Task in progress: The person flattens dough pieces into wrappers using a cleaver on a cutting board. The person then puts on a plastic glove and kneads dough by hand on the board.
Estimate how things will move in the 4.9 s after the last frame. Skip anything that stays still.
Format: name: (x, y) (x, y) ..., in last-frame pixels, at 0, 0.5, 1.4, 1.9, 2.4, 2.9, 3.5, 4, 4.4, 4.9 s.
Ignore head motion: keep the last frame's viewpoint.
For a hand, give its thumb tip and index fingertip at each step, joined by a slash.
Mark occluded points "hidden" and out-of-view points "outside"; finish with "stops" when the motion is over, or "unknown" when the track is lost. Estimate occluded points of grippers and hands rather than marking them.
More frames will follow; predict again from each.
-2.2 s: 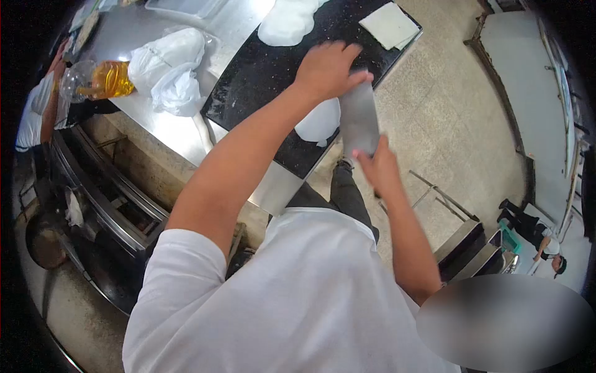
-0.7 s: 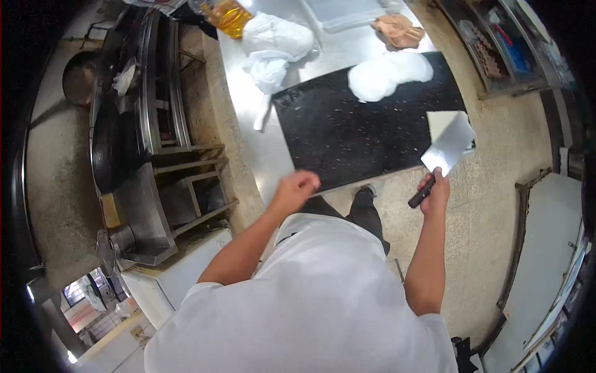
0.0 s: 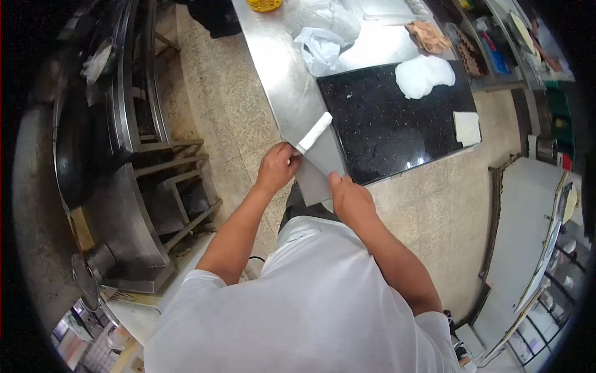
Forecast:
steel cleaver with black handle: (319, 166) (414, 201) (402, 183) (403, 178) (405, 181) (405, 180) (415, 168) (413, 179) (397, 192) (420, 155)
white dough log: (315, 132) (307, 122) stops
white dough wrapper: (299, 150) hidden hidden hidden hidden hidden (392, 163) (392, 163) (392, 163) (402, 149)
left hand: (296, 159)/(294, 152) (376, 174)/(371, 163) (412, 179)/(423, 161) (412, 183)/(425, 168) (416, 181)/(428, 166) (417, 183)/(428, 170) (428, 172)/(439, 157) (429, 184)/(442, 169) (430, 169)/(414, 153) (405, 155)/(407, 144)
right hand: (337, 186)/(337, 185) (419, 234)/(420, 233) (403, 191)/(403, 191) (400, 194)/(411, 186) (399, 201)/(412, 193) (396, 199)/(412, 192) (411, 188)/(424, 181) (406, 196)/(418, 191) (385, 213)/(401, 212) (415, 182)/(423, 183)

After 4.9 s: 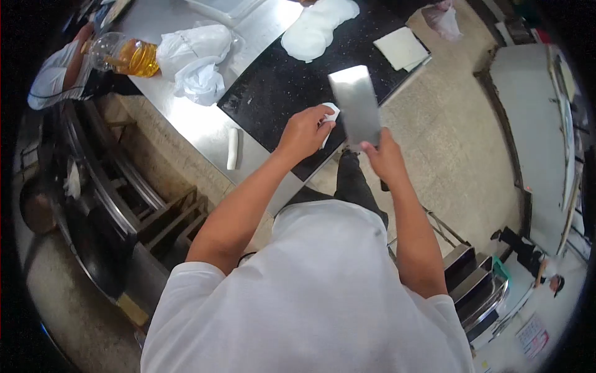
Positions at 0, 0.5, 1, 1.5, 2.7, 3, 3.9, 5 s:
steel cleaver with black handle: (358, 110) (375, 125) (406, 71) (252, 185) (402, 62) (330, 169) (334, 165) (349, 168)
white dough log: (232, 148) (231, 148) (230, 148) (234, 149) (246, 153) stops
white dough wrapper: (329, 117) (302, 45) hidden hidden hidden hidden hidden hidden
white dough wrapper: hidden hidden hidden (235, 163) hidden hidden hidden (316, 136)
left hand: (332, 123)/(329, 110) (292, 41)/(289, 36) (233, 153)/(214, 153) (233, 170)/(222, 169) (353, 131)/(352, 101) (344, 157)/(356, 131) (342, 160)/(354, 136) (360, 163)/(370, 141)
right hand: (366, 142)/(377, 137) (401, 151)/(403, 141) (407, 92)/(406, 97) (277, 199)/(283, 194) (404, 81)/(401, 89) (339, 179)/(345, 172) (336, 188)/(353, 170) (347, 185)/(365, 166)

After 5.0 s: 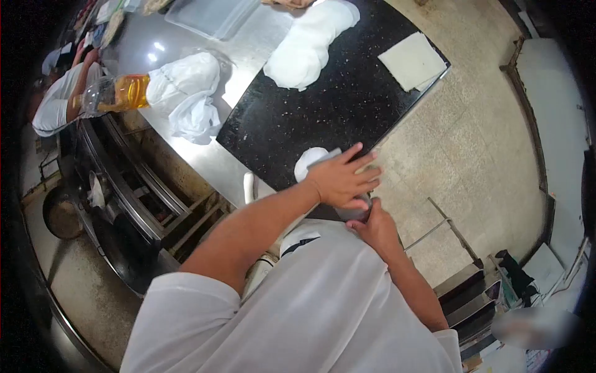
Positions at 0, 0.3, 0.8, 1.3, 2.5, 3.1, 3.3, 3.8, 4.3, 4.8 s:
steel cleaver with black handle: (350, 201) (351, 156) (359, 163) (362, 159) (379, 150) (398, 114) (301, 181) (272, 209) (463, 127) (331, 204)
white dough log: (249, 186) hidden hidden hidden hidden (248, 187) (234, 180) (241, 182) stops
white dough wrapper: (311, 164) (311, 164) (311, 164) (311, 164) (289, 72) hidden hidden hidden hidden hidden
white dough wrapper: hidden hidden hidden hidden hidden hidden hidden (220, 196) (246, 187) (277, 176)
left hand: (361, 199)/(374, 174) (367, 155)/(378, 125) (379, 157)/(391, 125) (375, 148)/(388, 120) (279, 77)/(264, 58) (256, 199)/(243, 196) (237, 190)/(230, 189) (224, 190)/(222, 195) (351, 169)/(353, 138) (344, 194)/(355, 166)
right hand: (348, 217)/(369, 195) (354, 187)/(376, 163) (361, 190)/(384, 167) (363, 175)/(388, 159) (403, 184)/(408, 174) (401, 146)/(402, 148) (326, 215)/(329, 212) (307, 229)/(307, 221) (450, 165)/(441, 166) (344, 215)/(351, 205)

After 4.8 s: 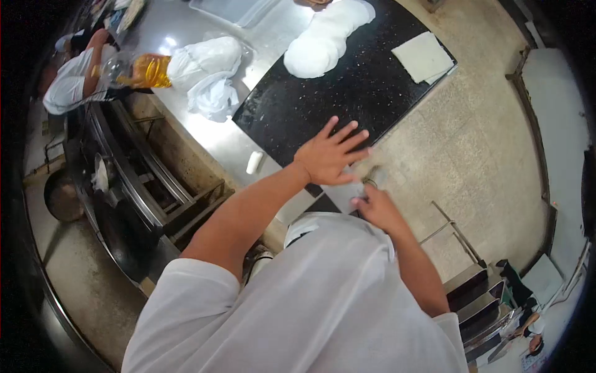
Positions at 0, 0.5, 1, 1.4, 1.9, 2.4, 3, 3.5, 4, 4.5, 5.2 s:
steel cleaver with black handle: (343, 188) (346, 188) (348, 185) (355, 151) (362, 144) (368, 144) (377, 145) (376, 122) (368, 163) (426, 127) (418, 86)
white dough wrapper: (291, 157) (327, 147) (327, 147) (327, 147) (327, 147) (327, 147) (327, 147) (337, 145) (358, 151) (405, 91) (307, 59)
left hand: (356, 177)/(368, 150) (354, 190)/(371, 167) (356, 184)/(373, 162) (372, 143)/(385, 115) (379, 138)/(390, 110) (386, 135)/(397, 107) (396, 119)/(392, 87) (336, 131)/(333, 120) (345, 151)/(339, 133) (395, 86)/(388, 75) (259, 167)/(246, 162)
right hand: (354, 200)/(361, 193) (350, 206)/(364, 179) (347, 207)/(367, 186) (358, 174)/(382, 154) (362, 166)/(385, 148) (370, 166)/(390, 151) (372, 174)/(393, 164) (385, 159)/(398, 152) (384, 171)/(382, 153) (442, 157)/(443, 147) (416, 108)/(416, 114)

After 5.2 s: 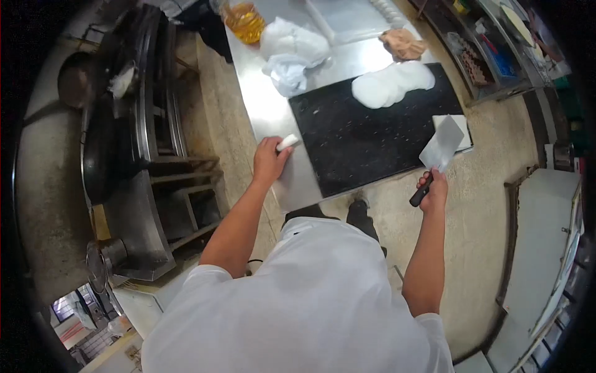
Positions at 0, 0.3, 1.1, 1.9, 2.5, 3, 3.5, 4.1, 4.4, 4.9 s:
steel cleaver with black handle: (441, 149) (309, 171) (429, 197) (366, 187) (374, 178) (379, 174) (383, 172) (394, 167) (381, 196) (374, 190)
left hand: (289, 150)/(280, 140) (282, 155)/(275, 148) (367, 184)/(379, 168) (382, 186)/(396, 167) (389, 177)/(406, 160) (394, 176)/(408, 161) (401, 176)/(415, 159) (412, 167)/(425, 150) (399, 201)/(411, 187) (390, 194)/(408, 178)
right hand: (432, 165)/(430, 169) (328, 198)/(332, 196) (424, 230)/(421, 230) (371, 199)/(374, 202) (375, 192)/(391, 184) (379, 187)/(397, 183) (383, 191)/(402, 185) (390, 186)/(410, 179) (370, 219)/(387, 216) (367, 206)/(386, 201)

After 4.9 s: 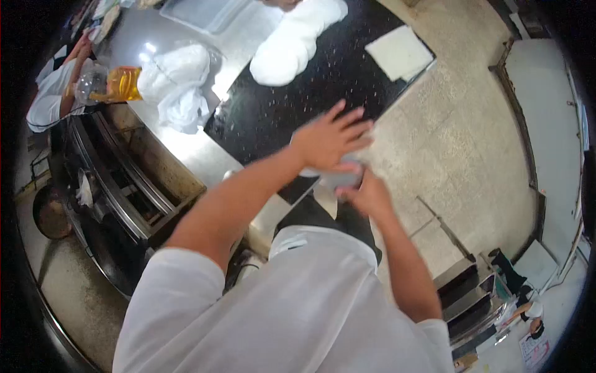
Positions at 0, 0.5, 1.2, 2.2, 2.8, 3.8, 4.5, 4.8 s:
steel cleaver with black handle: (339, 170) (336, 196) (316, 178) (456, 78) (311, 164) (237, 188) (279, 197) (253, 196)
white dough log: (228, 174) (228, 174) (228, 174) hidden (232, 183) (218, 174) (221, 164) (221, 164)
white dough wrapper: (309, 168) (309, 166) (303, 168) (265, 79) hidden hidden hidden hidden
left hand: (357, 169)/(370, 138) (340, 158)/(320, 149) (275, 149)/(268, 134) (236, 122)/(211, 115) (239, 191)/(223, 184) (219, 182)/(215, 175) (219, 184)/(214, 177) (224, 187)/(219, 181)
right hand: (340, 189)/(360, 170) (337, 234)/(356, 221) (330, 190)/(336, 173) (444, 117)/(443, 115) (326, 198)/(331, 201) (266, 207)/(271, 204) (313, 219)/(317, 212) (286, 217)/(289, 212)

